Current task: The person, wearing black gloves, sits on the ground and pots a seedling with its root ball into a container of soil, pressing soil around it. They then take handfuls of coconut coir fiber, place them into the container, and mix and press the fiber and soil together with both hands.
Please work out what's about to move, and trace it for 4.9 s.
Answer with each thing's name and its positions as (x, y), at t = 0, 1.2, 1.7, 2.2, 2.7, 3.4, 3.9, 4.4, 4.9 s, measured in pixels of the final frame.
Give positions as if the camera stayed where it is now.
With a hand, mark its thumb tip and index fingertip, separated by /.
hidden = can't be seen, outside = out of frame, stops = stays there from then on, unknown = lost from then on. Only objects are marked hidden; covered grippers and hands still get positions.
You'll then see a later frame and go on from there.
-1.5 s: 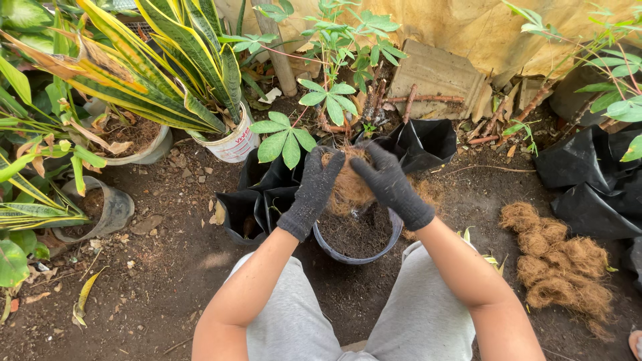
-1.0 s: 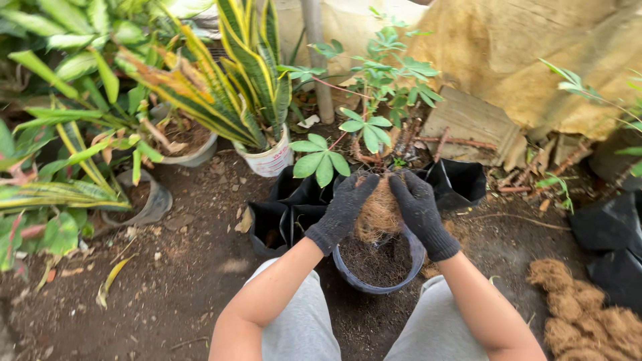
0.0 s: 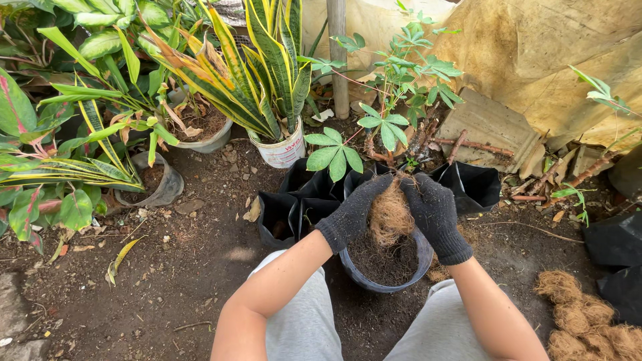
clump of brown coconut coir fiber: (390, 211) (387, 218) (425, 166) (387, 173) (389, 188) (402, 215) (405, 215) (395, 191) (396, 185)
left hand: (385, 180)/(392, 179) (373, 185)/(387, 187) (353, 174)/(367, 178) (383, 182)/(373, 164) (384, 191)/(383, 184) (393, 194)/(401, 197) (393, 202)/(393, 188) (396, 202)/(381, 172) (387, 193)/(376, 168)
right hand: (405, 181)/(411, 184) (402, 193)/(391, 200) (456, 176)/(439, 171) (409, 189)/(424, 162) (390, 202)/(396, 190) (405, 194)/(400, 194) (421, 187)/(413, 192) (421, 183)/(418, 175) (428, 180)/(430, 163)

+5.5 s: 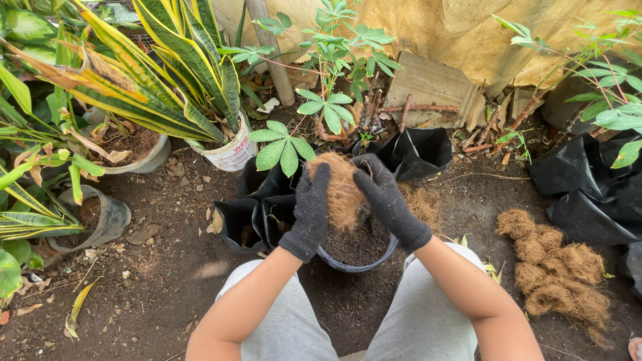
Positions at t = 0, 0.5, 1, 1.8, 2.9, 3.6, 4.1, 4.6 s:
clump of brown coconut coir fiber: (340, 189) (324, 181) (330, 173) (348, 189) (292, 202) (296, 202) (298, 190) (321, 227)
left hand: (323, 168)/(329, 165) (308, 163)/(312, 160) (310, 177)/(343, 170) (331, 181)/(350, 175) (273, 181)/(290, 179) (278, 182)/(296, 181) (279, 169)/(297, 168) (308, 204)/(328, 206)
right hand: (356, 173)/(351, 170) (378, 166)/(375, 138) (323, 217)/(320, 187) (347, 186)/(350, 169) (343, 226)/(340, 216) (322, 224)/(318, 217) (344, 178)/(341, 172) (328, 242)/(314, 232)

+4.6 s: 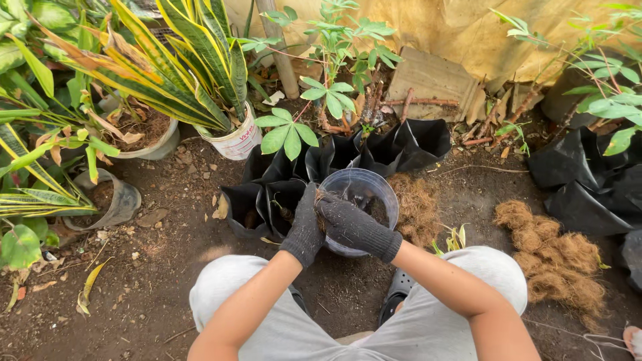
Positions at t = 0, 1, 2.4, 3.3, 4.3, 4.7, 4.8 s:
clump of brown coconut coir fiber: (321, 206) (327, 240) (342, 222) (348, 232) (340, 230) (337, 229) (332, 229)
left hand: (309, 184)/(327, 187) (309, 223)/(337, 219) (305, 209)/(334, 194) (335, 220)/(351, 209) (323, 218)/(339, 201) (309, 210)/(329, 193) (306, 209)/(324, 191)
right hand: (327, 219)/(314, 209) (325, 246)/(324, 221) (311, 242)/(303, 228) (343, 213)/(336, 195) (318, 248)/(313, 226) (337, 223)/(332, 203) (329, 235)/(327, 212)

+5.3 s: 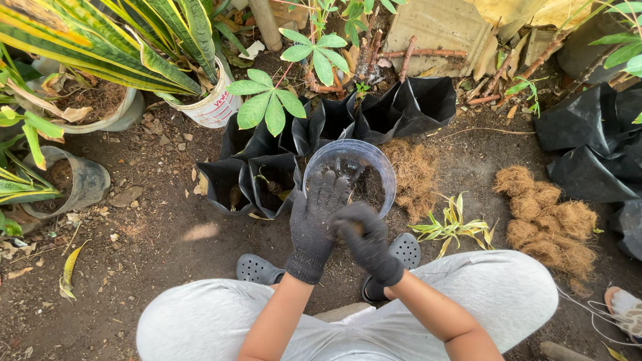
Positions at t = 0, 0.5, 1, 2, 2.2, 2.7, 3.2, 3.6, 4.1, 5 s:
clump of brown coconut coir fiber: (348, 230) (353, 197) (366, 195) (336, 196) (337, 190) (341, 202) (338, 201) (337, 212) (340, 206) (340, 213)
left hand: (297, 193)/(317, 172) (293, 191)/(315, 171) (301, 192)/(313, 175) (323, 202)/(324, 176) (328, 200)/(327, 179) (318, 205)/(323, 193) (316, 197)/(320, 180) (331, 200)/(333, 200) (323, 199)/(329, 193) (330, 205)/(339, 200)
right hand: (340, 221)/(339, 216) (344, 198)/(343, 180) (368, 187)/(362, 183) (362, 197)/(355, 181) (352, 201)/(351, 174) (359, 197)/(355, 190) (358, 192)/(357, 183) (345, 202)/(343, 196) (351, 198)/(350, 190) (347, 202)/(347, 199)

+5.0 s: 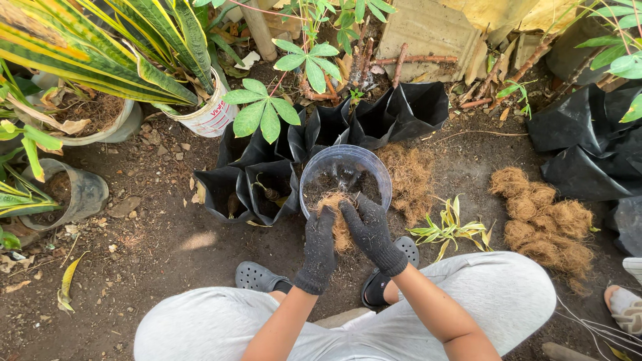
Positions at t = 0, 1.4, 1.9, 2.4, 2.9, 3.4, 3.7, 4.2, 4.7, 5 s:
clump of brown coconut coir fiber: (336, 218) (337, 198) (328, 189) (337, 190) (327, 192) (321, 193) (326, 205) (339, 204) (328, 207) (336, 224)
left hand: (326, 210)/(335, 205) (311, 202)/(312, 189) (328, 213)/(328, 191) (324, 206)/(318, 185) (313, 204)/(304, 183) (322, 202)/(324, 191) (308, 200)/(315, 191) (337, 217)/(336, 211) (322, 202)/(315, 193) (343, 215)/(333, 195)
right hand: (343, 206)/(343, 203) (363, 190)/(360, 186) (343, 201)/(340, 195) (361, 190)/(357, 186) (351, 197)/(350, 188) (341, 208)/(338, 196) (353, 205)/(348, 192) (353, 202)/(352, 195) (349, 221)/(347, 176) (338, 205)/(339, 191)

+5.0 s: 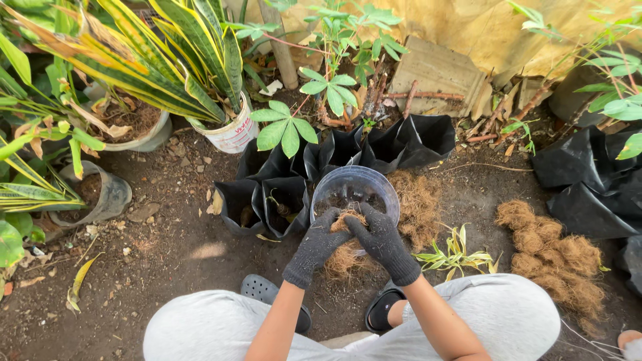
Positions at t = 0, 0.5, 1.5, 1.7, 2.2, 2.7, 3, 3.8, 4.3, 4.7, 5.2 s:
clump of brown coconut coir fiber: (346, 239) (341, 207) (340, 208) (350, 211) (350, 230) (356, 218) (353, 208) (357, 215) (367, 226) (385, 205) (358, 211)
left hand: (353, 231)/(344, 212) (331, 205)/(325, 190) (337, 208)/(324, 190) (351, 215)/(331, 187) (338, 214)/(344, 206) (326, 206)/(339, 195) (343, 209)/(340, 197) (347, 215)/(342, 203) (368, 220)/(356, 197) (360, 207)/(358, 198) (353, 206)/(346, 196)
right hand: (349, 220)/(351, 207) (356, 191)/(355, 185) (351, 211)/(353, 205) (356, 209)/(363, 188) (359, 208)/(351, 211) (380, 198)/(366, 197) (362, 203)/(366, 189) (379, 199)/(372, 194) (369, 212)/(372, 195) (405, 206)/(408, 197) (373, 212)/(380, 199)

